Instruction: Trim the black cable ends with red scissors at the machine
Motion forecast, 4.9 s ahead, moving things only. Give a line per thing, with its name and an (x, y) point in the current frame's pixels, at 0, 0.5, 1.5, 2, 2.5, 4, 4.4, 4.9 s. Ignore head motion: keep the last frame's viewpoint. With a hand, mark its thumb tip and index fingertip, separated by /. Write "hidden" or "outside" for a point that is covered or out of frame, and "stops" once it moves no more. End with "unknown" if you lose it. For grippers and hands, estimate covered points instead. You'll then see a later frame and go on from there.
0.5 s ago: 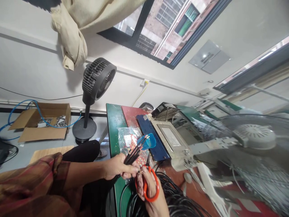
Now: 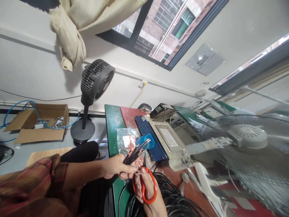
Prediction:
red-handled scissors: (145, 176) (145, 178) (147, 175) (145, 174) (145, 174) hidden (161, 149) (160, 150)
small bunch of black cables: (122, 166) (122, 166) (121, 165) (120, 165) (120, 165) (105, 155) stops
left hand: (139, 171)/(133, 175) (138, 173)/(131, 176) (137, 169)/(134, 171) (137, 168)/(136, 169) (138, 167)/(136, 169) (115, 146)/(115, 149) (116, 148)/(118, 151) (117, 148)/(118, 152)

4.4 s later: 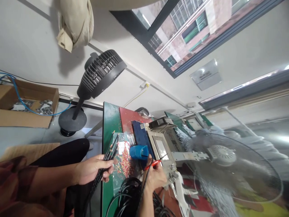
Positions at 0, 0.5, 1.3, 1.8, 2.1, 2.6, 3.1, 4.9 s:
red-handled scissors: (156, 163) (155, 163) (187, 166) (184, 166) stops
single black cable: (145, 181) (145, 181) (179, 186) (176, 187) (177, 187) (176, 186) (177, 186) (171, 184)
right hand: (152, 155)/(149, 164) (150, 155)/(148, 164) (181, 158)/(180, 165) (178, 158)/(176, 165) (179, 158)/(176, 165) (178, 158)/(176, 165) (178, 157)/(176, 166) (177, 158)/(175, 158)

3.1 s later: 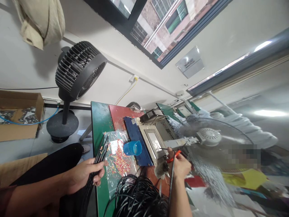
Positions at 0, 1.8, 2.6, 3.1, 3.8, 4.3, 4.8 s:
red-handled scissors: (176, 156) (175, 155) (171, 153) (176, 158) hidden hidden (149, 195)
small bunch of black cables: (93, 172) (89, 177) (89, 177) (89, 178) (86, 178) (91, 182) (99, 182)
single black cable: (172, 176) (165, 176) (162, 172) (165, 177) hidden hidden hidden
single black cable: hidden hidden hidden hidden hidden (106, 173) (115, 178)
left hand: (105, 162)/(107, 166) (102, 167)/(106, 170) (102, 167)/(106, 169) (101, 167)/(106, 171) (98, 171)/(104, 169) (111, 175)/(108, 173) (120, 179)/(118, 174)
right hand: (170, 147)/(169, 156) (168, 149)/(167, 149) stops

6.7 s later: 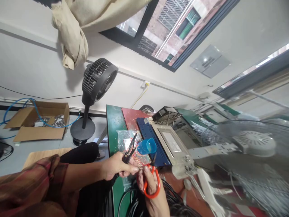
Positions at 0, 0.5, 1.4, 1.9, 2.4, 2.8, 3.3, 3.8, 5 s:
red-handled scissors: (152, 175) (146, 176) stops
left hand: (140, 170)/(137, 170) (139, 172)/(134, 172) (138, 169)/(132, 171) (137, 165)/(130, 170) (136, 164)/(131, 167) (138, 169)/(133, 171) (138, 168)/(134, 170) (137, 167)/(132, 168) (137, 167)/(141, 167)
right hand: (144, 166)/(141, 177) (143, 169)/(140, 178) (140, 167)/(138, 178) (137, 165)/(134, 179) (136, 168)/(134, 180) (142, 168)/(140, 177) (141, 168)/(140, 174) (139, 168)/(137, 178) (141, 168)/(137, 179)

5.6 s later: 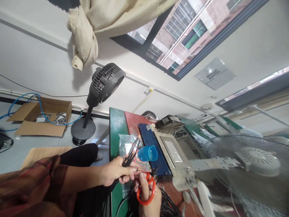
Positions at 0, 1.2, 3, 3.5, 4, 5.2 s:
red-handled scissors: (148, 181) hidden hidden (197, 160) (197, 160) (202, 166)
small bunch of black cables: (120, 170) (109, 163) (110, 158) stops
single black cable: (136, 171) hidden hidden (192, 186) (192, 185) (192, 189)
left hand: (138, 170)/(140, 169) (122, 153)/(127, 158) stops

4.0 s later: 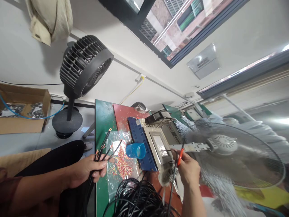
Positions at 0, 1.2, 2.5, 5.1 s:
red-handled scissors: (181, 154) (184, 158) (190, 164) hidden
right hand: (173, 151)/(174, 151) (176, 154)/(177, 157) (178, 156)/(177, 157) unknown

